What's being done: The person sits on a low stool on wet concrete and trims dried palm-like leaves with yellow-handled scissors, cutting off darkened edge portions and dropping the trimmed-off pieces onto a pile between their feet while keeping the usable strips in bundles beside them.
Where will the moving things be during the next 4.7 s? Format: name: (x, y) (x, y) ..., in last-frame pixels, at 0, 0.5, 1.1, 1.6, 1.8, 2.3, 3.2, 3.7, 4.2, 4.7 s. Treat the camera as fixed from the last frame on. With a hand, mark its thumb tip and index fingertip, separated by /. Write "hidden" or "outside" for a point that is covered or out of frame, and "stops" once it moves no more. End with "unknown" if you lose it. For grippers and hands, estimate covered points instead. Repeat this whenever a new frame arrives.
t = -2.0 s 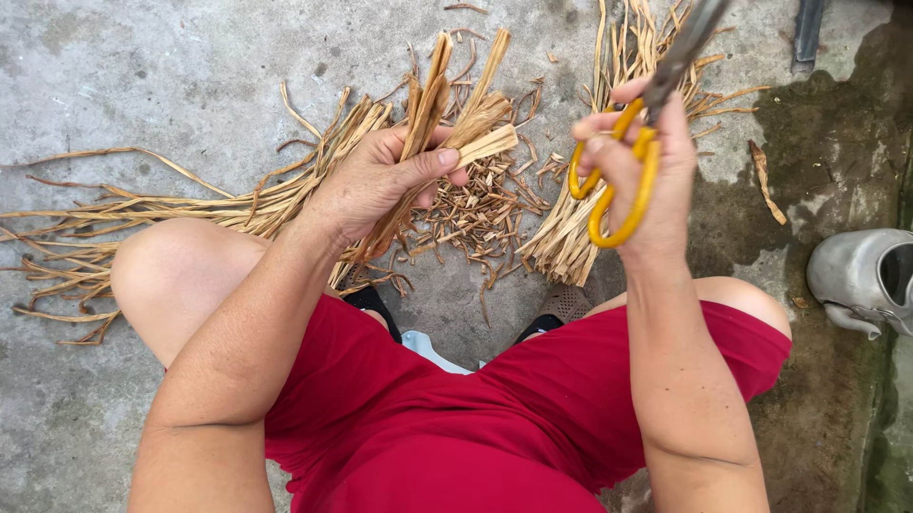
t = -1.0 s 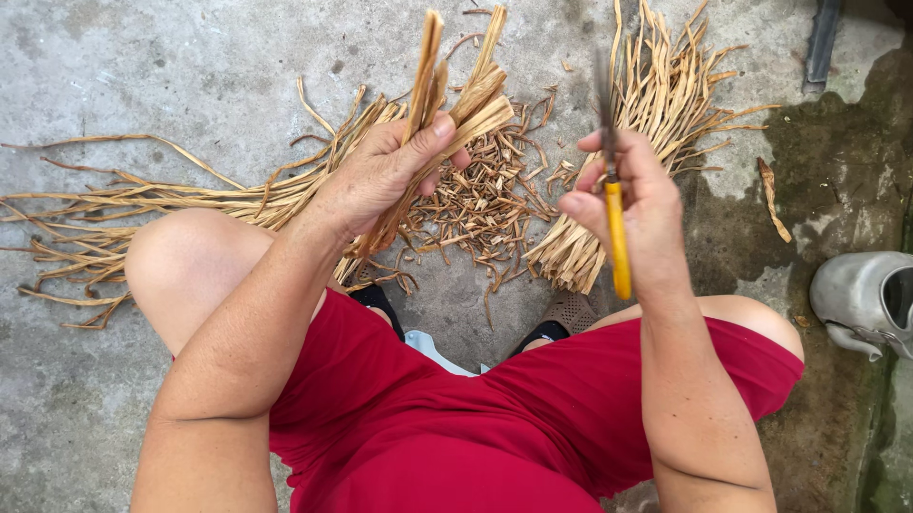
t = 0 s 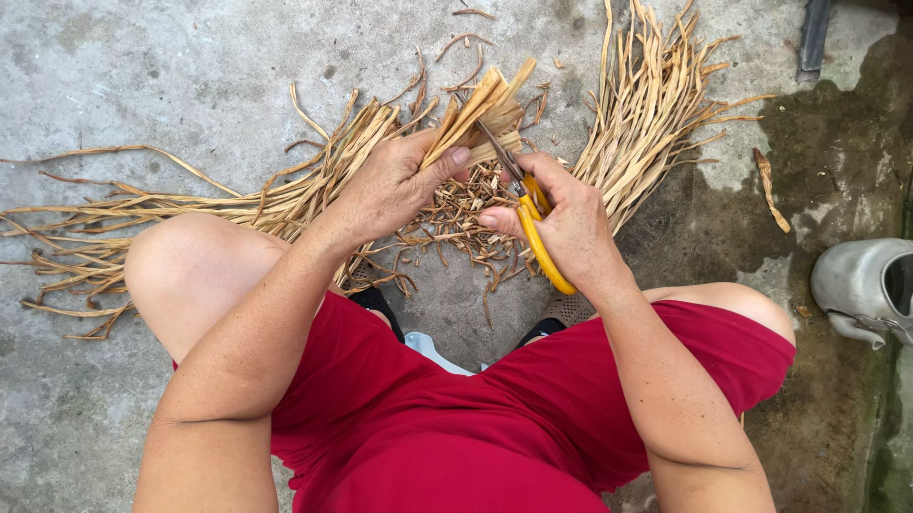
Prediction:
yellow-handled scissors: (522, 191) (513, 197) (587, 156) (562, 187) (572, 165) (550, 129) (610, 170) (564, 285) (548, 302) (616, 234)
bunch of dried leaf strips: (456, 135) (450, 149) (448, 158) (453, 171) (455, 171) (503, 155) (463, 114) (426, 69) (430, 99) (424, 60)
left hand: (466, 153)/(464, 168) (460, 161)/(464, 165) (469, 192)/(472, 170) (476, 214)/(479, 180) (477, 210)/(475, 185) (517, 193)/(515, 153) (452, 34)/(474, 27) outside outside (479, 46)/(504, 66)
right hand: (484, 224)/(510, 180) (474, 229)/(504, 186) (542, 167)/(562, 135) (517, 224)/(538, 163) (526, 195)/(544, 144) (488, 188)/(537, 90) (537, 188)/(580, 133) (521, 299)/(538, 258) (524, 320)/(533, 274) (572, 252)/(604, 192)

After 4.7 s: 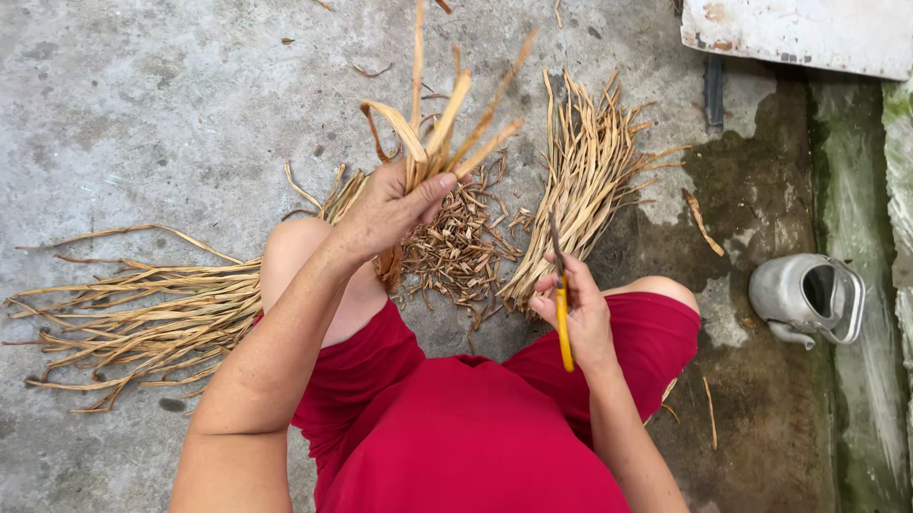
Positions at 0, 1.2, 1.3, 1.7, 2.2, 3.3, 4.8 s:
yellow-handled scissors: (561, 285) (518, 290) (511, 280) (533, 241) (537, 257) (488, 270) (479, 231)
bunch of dried leaf strips: (414, 185) (387, 206) (388, 212) (380, 221) (323, 172) (325, 181) (326, 226)
left hand: (450, 177)/(467, 183) (409, 216)/(431, 235) (407, 227)/(431, 245) (390, 240)/(415, 253) (314, 182)/(355, 201) (296, 187)/(341, 216) (296, 271)/(352, 250)
right hand: (531, 301)/(549, 254) (538, 308)/(495, 280) (535, 293)/(485, 273) (560, 241)/(511, 237) (557, 263)/(512, 249) (496, 267)/(473, 275) (489, 227)/(460, 237)

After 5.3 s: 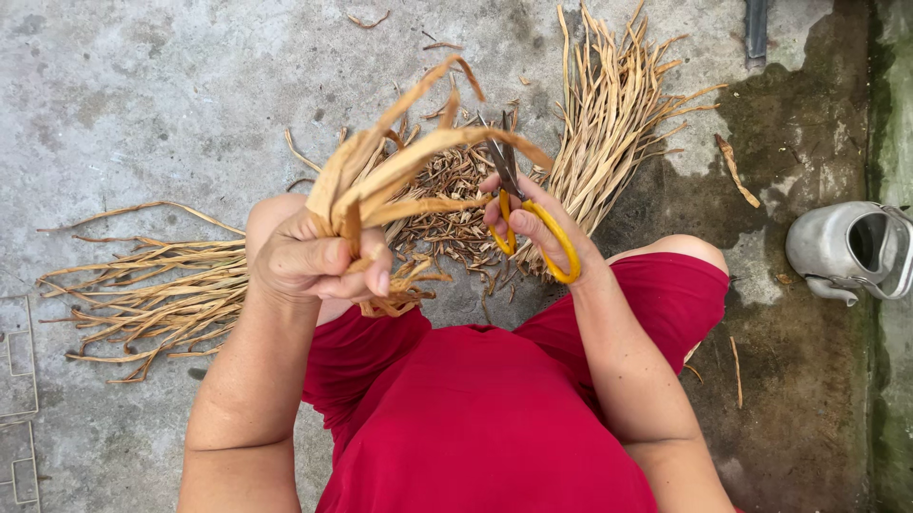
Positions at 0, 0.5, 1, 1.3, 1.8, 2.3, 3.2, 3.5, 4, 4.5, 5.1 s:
yellow-handled scissors: (515, 194) (514, 167) (492, 204) (489, 207) (641, 110) (736, 133) (833, 151) (809, 141) (713, 128) (622, 144) (628, 154)
bunch of dried leaf strips: (349, 207) (373, 227) (417, 162) (449, 162) (553, 190) (505, 150) (588, 187) (585, 191) hidden hidden hidden
left hand: (331, 249)/(375, 264) (355, 265)/(399, 294) (406, 103)/(446, 119) (439, 102)/(465, 100) (530, 278)/(543, 247) (520, 149)/(529, 155) (595, 245)/(565, 214) (581, 256)/(565, 205) (470, 227)/(462, 214) (321, 193)/(323, 192) (356, 215)/(326, 197)
right hand: (515, 219)/(488, 187) (529, 177)/(492, 179) (456, 242)/(477, 185) (453, 231)/(467, 184) (606, 89)/(620, 76) (764, 93)/(750, 95) (873, 132)/(839, 117) (843, 119)/(809, 106) (684, 135)/(704, 106) (608, 170)/(623, 133) (611, 180)/(630, 144)

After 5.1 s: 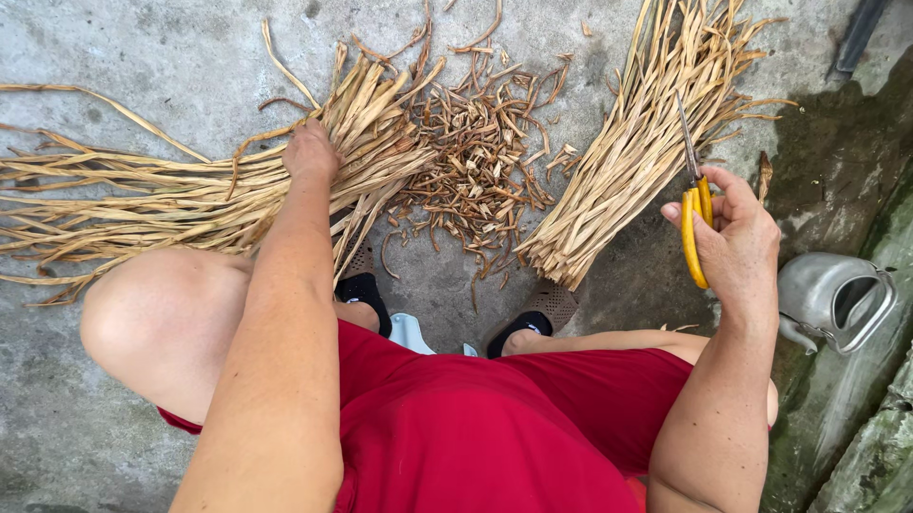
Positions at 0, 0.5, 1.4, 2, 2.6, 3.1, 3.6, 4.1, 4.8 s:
yellow-handled scissors: (696, 185) (689, 164) (641, 173) (666, 161) (671, 155) (634, 186) (609, 191) (636, 182) (636, 171)
bunch of dried leaf strips with dark ends: (331, 131) (335, 107) (574, 216) (540, 189) (558, 185) (512, 130) (496, 131) (484, 127) (560, 170)
left hand: (351, 152)/(315, 119) (368, 68)/(364, 70) (567, 260)/(569, 145) (570, 187)/(581, 175) (575, 194)/(584, 178) (541, 136)/(536, 123) (520, 150)/(517, 143) (510, 135)/(508, 133) (560, 188)/(568, 125)
right hand: (666, 209)/(701, 171) (657, 185)/(687, 147) (585, 195)/(617, 139) (630, 171)/(672, 120) (628, 166)/(670, 123) (585, 203)/(623, 148) (562, 213)/(592, 167) (599, 184)/(612, 158) (581, 174)/(627, 140)

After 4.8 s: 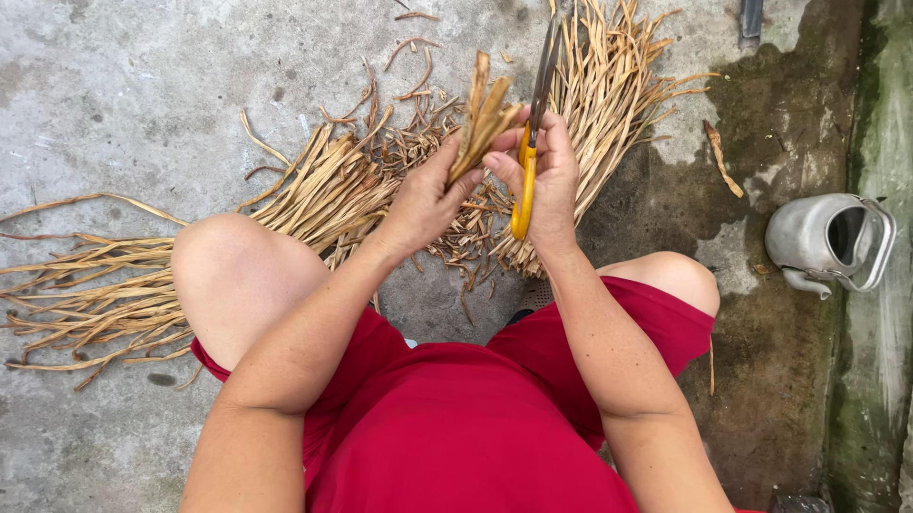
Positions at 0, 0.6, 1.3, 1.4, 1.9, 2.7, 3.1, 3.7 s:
yellow-handled scissors: (531, 140) (548, 123) (556, 121) (554, 122) (513, 157) (497, 160) (530, 139) (543, 125)
bunch of dried leaf strips with dark ends: (468, 154) (455, 177) (463, 179) (460, 180) (443, 166) (455, 176) stops
left hand: (482, 175)/(474, 124) (485, 180)/(481, 134) (478, 163)/(488, 162) (477, 168)/(483, 175) (445, 134)/(459, 143) (459, 144)/(486, 152) (476, 162)/(480, 176) (479, 170)/(473, 150)
right hand: (487, 154)/(515, 117) (514, 129)/(538, 99) (520, 139)/(536, 101) (518, 142)/(532, 105) (476, 165)/(498, 126) (470, 161)/(473, 152) (483, 153)/(507, 126) (507, 139)/(525, 104)

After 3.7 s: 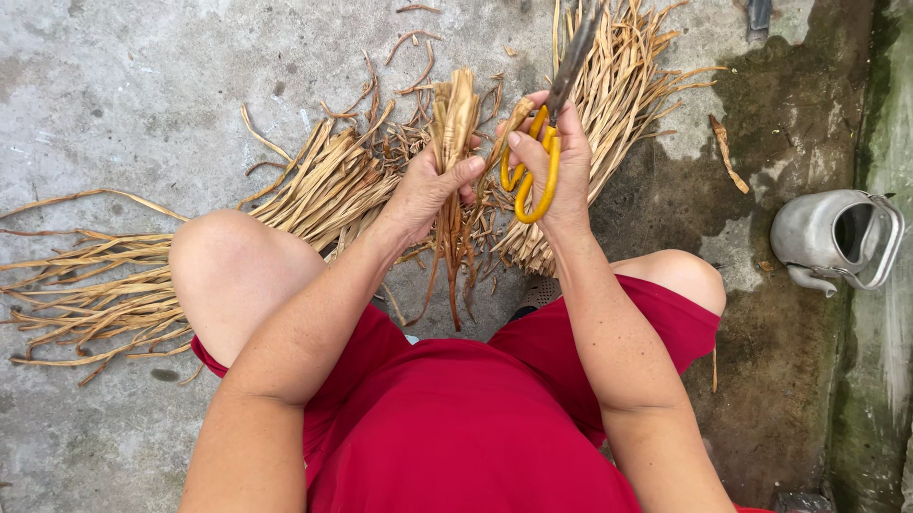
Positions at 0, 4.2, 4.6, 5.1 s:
yellow-handled scissors: (548, 121) (479, 141) (443, 146) (466, 141)
bunch of dried leaf strips with dark ends: (451, 171) (161, 137) (323, 151) (314, 170)
few long dried leaf strips: (511, 128) (431, 122) (452, 129) (441, 141)
left hand: (482, 166)/(476, 146) outside/(77, 36) (310, 33)/(308, 55) (272, 51)/(277, 66)
right hand: (511, 135)/(529, 100) (450, 144)/(460, 122) (435, 195)/(439, 130) (441, 181)/(447, 124)

